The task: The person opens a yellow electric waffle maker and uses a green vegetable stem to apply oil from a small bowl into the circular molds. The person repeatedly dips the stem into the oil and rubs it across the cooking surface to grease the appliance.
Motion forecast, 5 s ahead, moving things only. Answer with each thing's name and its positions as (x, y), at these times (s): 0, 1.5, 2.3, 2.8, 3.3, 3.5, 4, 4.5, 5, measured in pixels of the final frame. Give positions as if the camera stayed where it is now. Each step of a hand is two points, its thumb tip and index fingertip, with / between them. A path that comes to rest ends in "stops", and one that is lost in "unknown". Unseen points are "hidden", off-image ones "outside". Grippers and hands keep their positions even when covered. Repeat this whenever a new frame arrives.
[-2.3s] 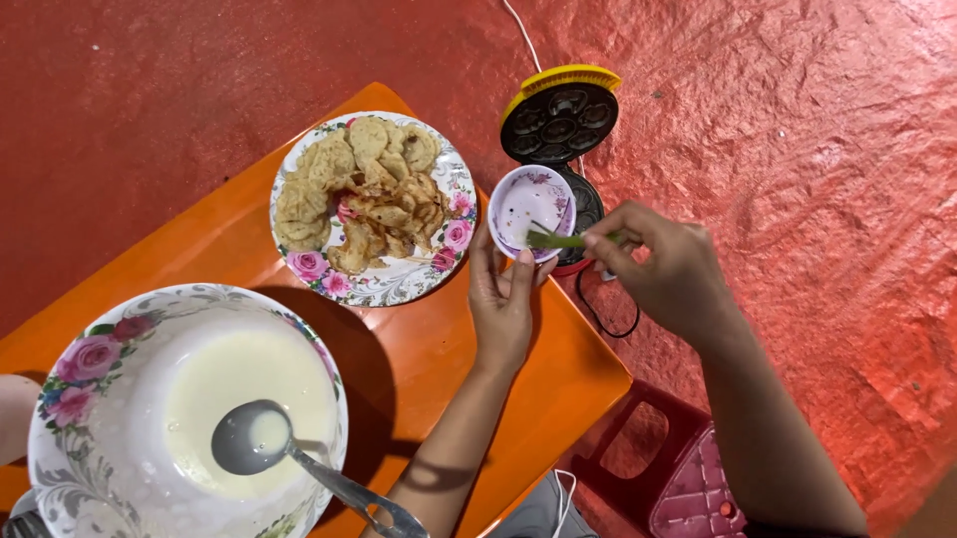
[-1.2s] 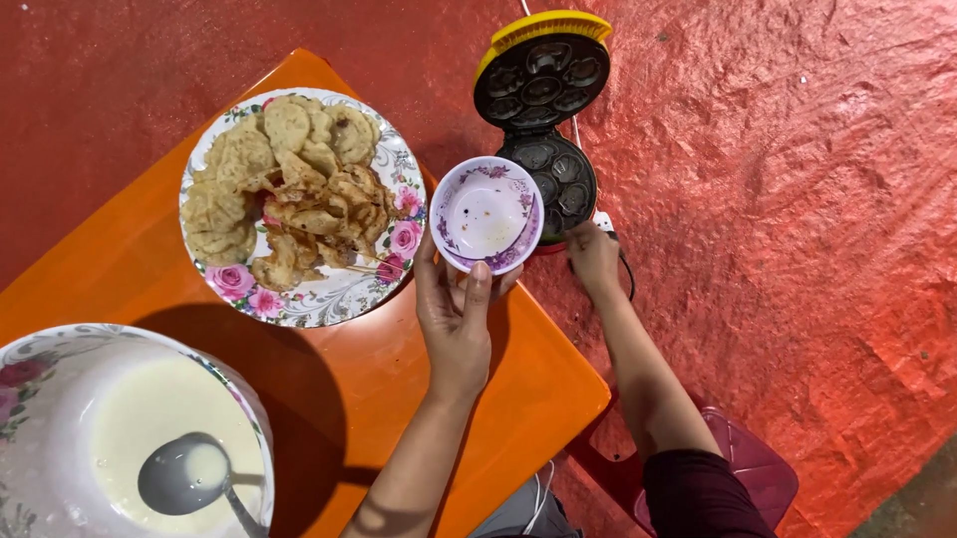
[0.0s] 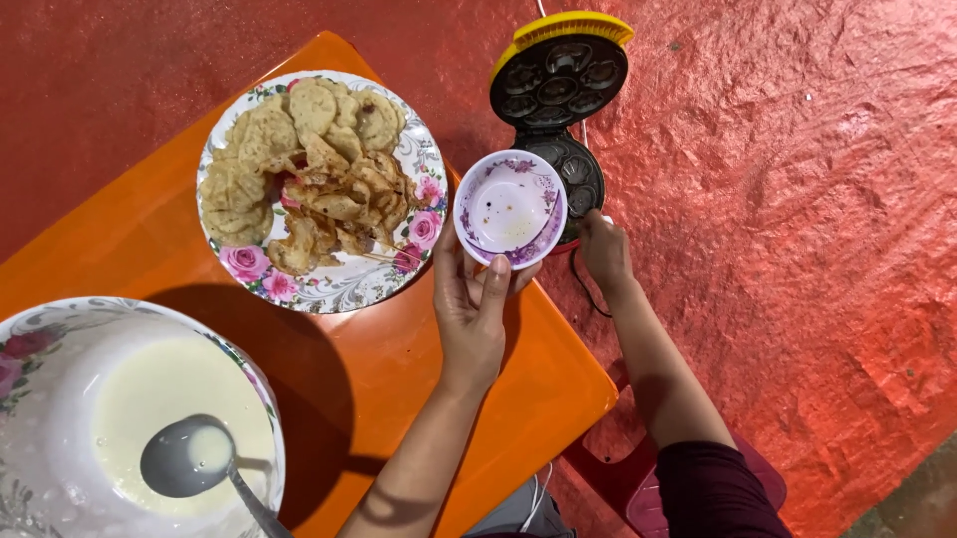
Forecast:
green vegetable stem: hidden (582, 228) hidden hidden (621, 203) (656, 198) (574, 244) (605, 209) (617, 194)
left hand: (497, 259)/(453, 202) (499, 261)/(456, 204) (499, 261)/(458, 204) (501, 260)/(461, 204) (504, 260)/(461, 204) (506, 261)/(466, 203) (510, 269)/(472, 213) (509, 258)/(467, 205) (499, 251)/(457, 200)
right hand: (577, 233)/(578, 231) (584, 235)/(584, 230) (571, 225)/(579, 217) (573, 222)/(576, 219) (637, 215)/(642, 217) (689, 217)/(693, 218) (602, 257)/(597, 259) (654, 205)/(653, 202) (633, 193)/(636, 195)

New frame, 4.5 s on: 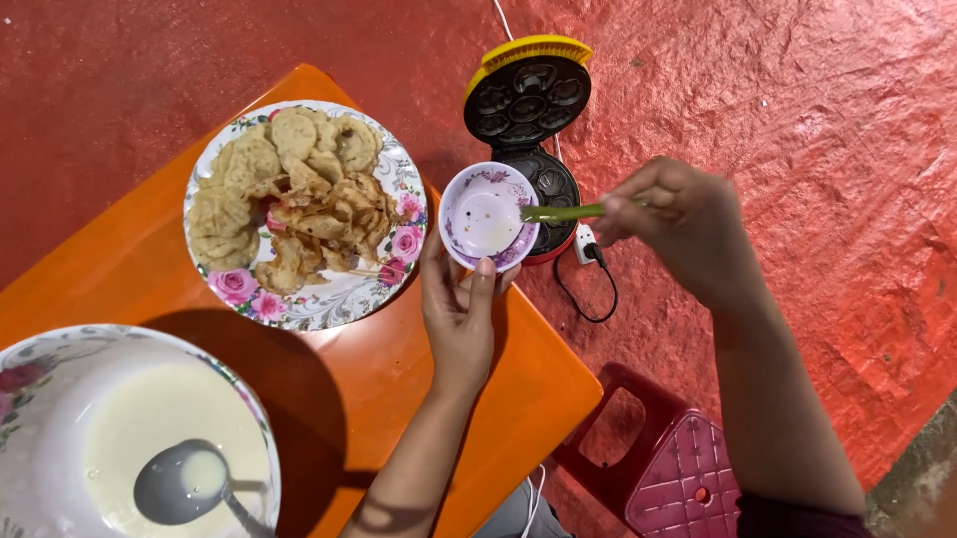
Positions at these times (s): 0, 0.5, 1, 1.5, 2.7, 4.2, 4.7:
small purple floral bowl: (489, 217) (480, 211) (478, 212) (478, 211) (475, 214) (460, 211) (465, 213)
green vegetable stem: (568, 212) (588, 202) (582, 206) (576, 209) (581, 207) hidden hidden
left hand: (483, 264)/(441, 216) (474, 257)/(431, 212) (474, 257)/(436, 216) (473, 258)/(436, 216) (466, 259)/(427, 215) (461, 258)/(421, 222) (459, 258)/(418, 219)
right hand: (611, 206)/(611, 203) (603, 200)/(606, 202) (564, 215)/(571, 221) (591, 199)/(587, 210) (588, 205)/(592, 209) (568, 176)/(564, 183) (522, 193)/(529, 194)

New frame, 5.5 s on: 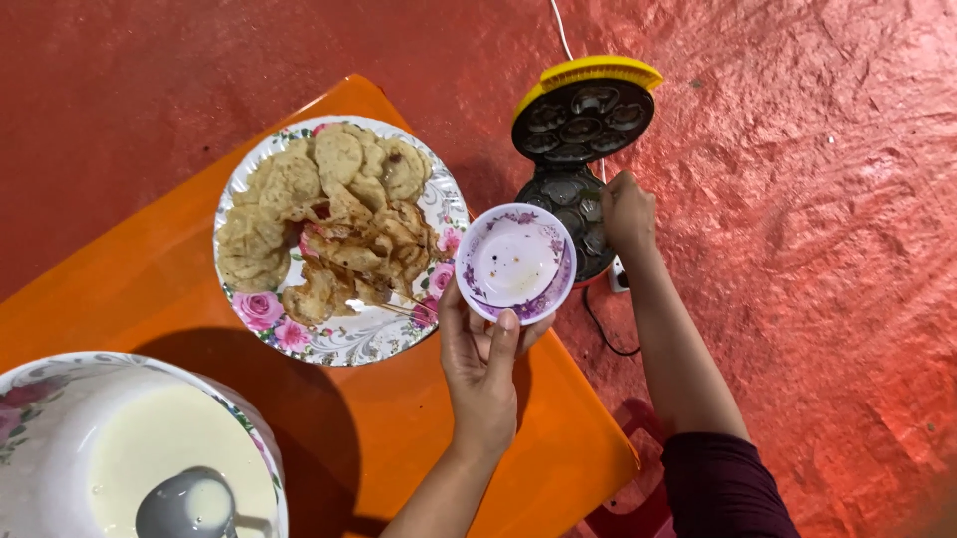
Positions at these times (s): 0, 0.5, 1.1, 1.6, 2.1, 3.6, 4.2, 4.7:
green vegetable stem: (594, 197) hidden hidden (575, 204) (672, 213) (636, 127) (623, 98) (591, 120)
right hand: (615, 193)/(608, 195) (558, 180)/(561, 180) (613, 171)/(598, 176) (596, 189)/(589, 189) (706, 227)/(717, 227) (666, 137)/(665, 137) (635, 113)/(642, 110) (610, 132)/(617, 135)

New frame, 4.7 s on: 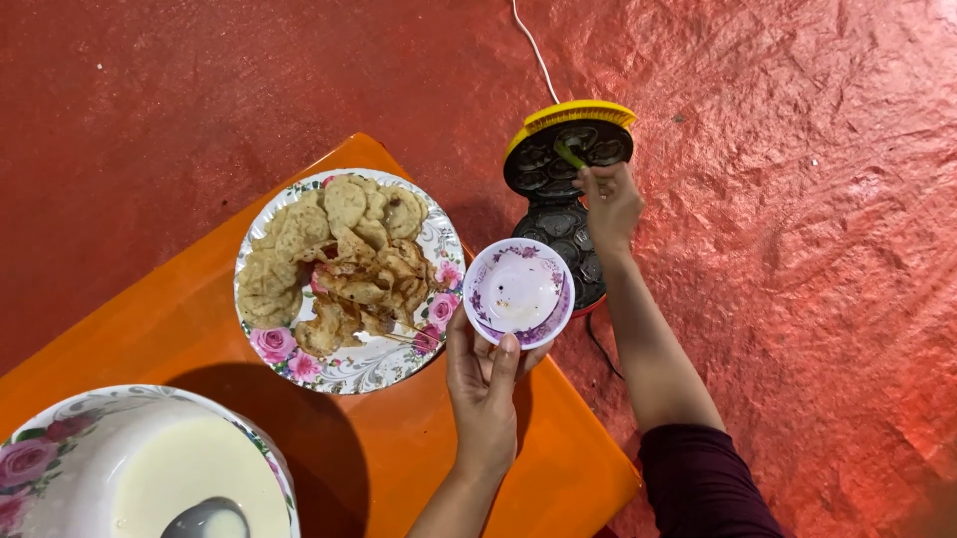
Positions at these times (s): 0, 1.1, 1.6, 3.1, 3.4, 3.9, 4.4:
green vegetable stem: (573, 158) (562, 325) (627, 250) (589, 160) (591, 311) (562, 326) (600, 272)
right hand: (591, 168)/(598, 170) (609, 324)/(602, 316) (671, 254)/(673, 261) (605, 180)/(614, 179) (638, 317)/(648, 310) (606, 340)/(602, 336) (640, 281)/(643, 284)

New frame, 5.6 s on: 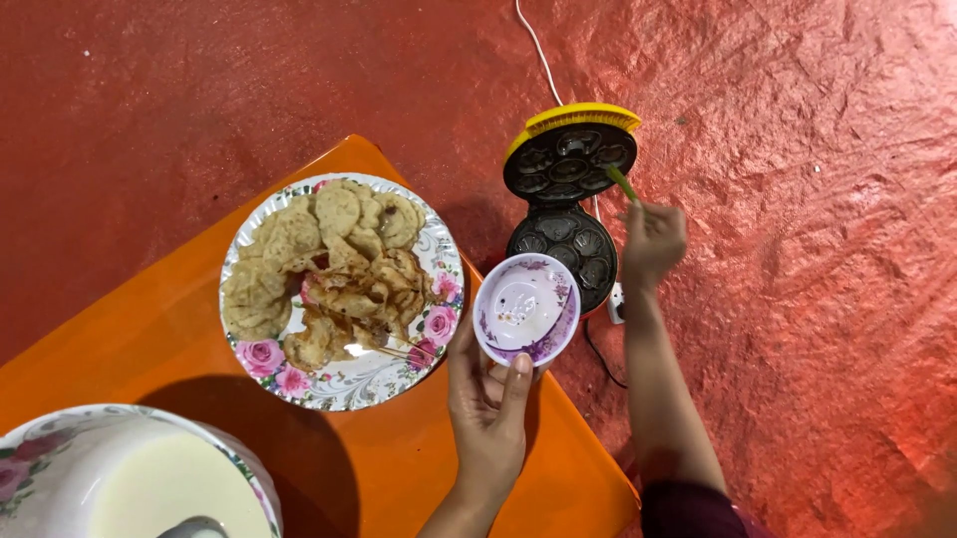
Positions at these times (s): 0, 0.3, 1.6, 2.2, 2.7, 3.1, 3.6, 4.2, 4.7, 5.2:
small purple floral bowl: (526, 309) (532, 316) (530, 312) (530, 314) (536, 316) (543, 323) (520, 315) (503, 311) stops
green vegetable stem: (622, 184) (636, 313) (630, 168) (633, 170) (681, 222) (583, 353) (616, 308) (549, 282) hidden hidden
left hand: (523, 362)/(478, 306) (524, 367)/(487, 311) (526, 362)/(486, 310) (525, 366)/(487, 312) (529, 367)/(488, 313) (526, 372)/(491, 318) (513, 366)/(462, 319) stops
right hand: (638, 204)/(641, 206) (671, 330)/(681, 320) (643, 183)/(647, 179) (647, 186)/(646, 186) (700, 249)/(701, 252) (623, 373)/(630, 369) (665, 322)/(660, 332) (556, 285)/(559, 289) stops

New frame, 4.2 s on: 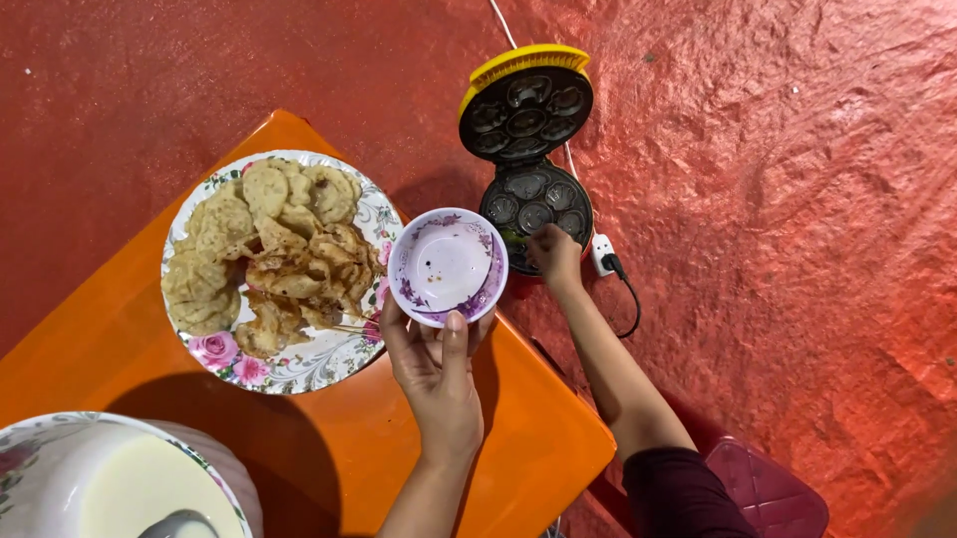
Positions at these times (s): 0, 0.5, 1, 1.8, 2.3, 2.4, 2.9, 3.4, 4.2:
green vegetable stem: (522, 239) hidden hidden hidden (563, 210) (559, 213) hidden hidden (558, 272)
right hand: (529, 242)/(533, 245) (530, 233)/(529, 236) (531, 241)/(533, 241) (525, 242)/(522, 243) (578, 211)/(574, 219) (574, 214)/(571, 216) (562, 214)/(559, 227) (581, 196)/(582, 211) (574, 250)/(572, 247)

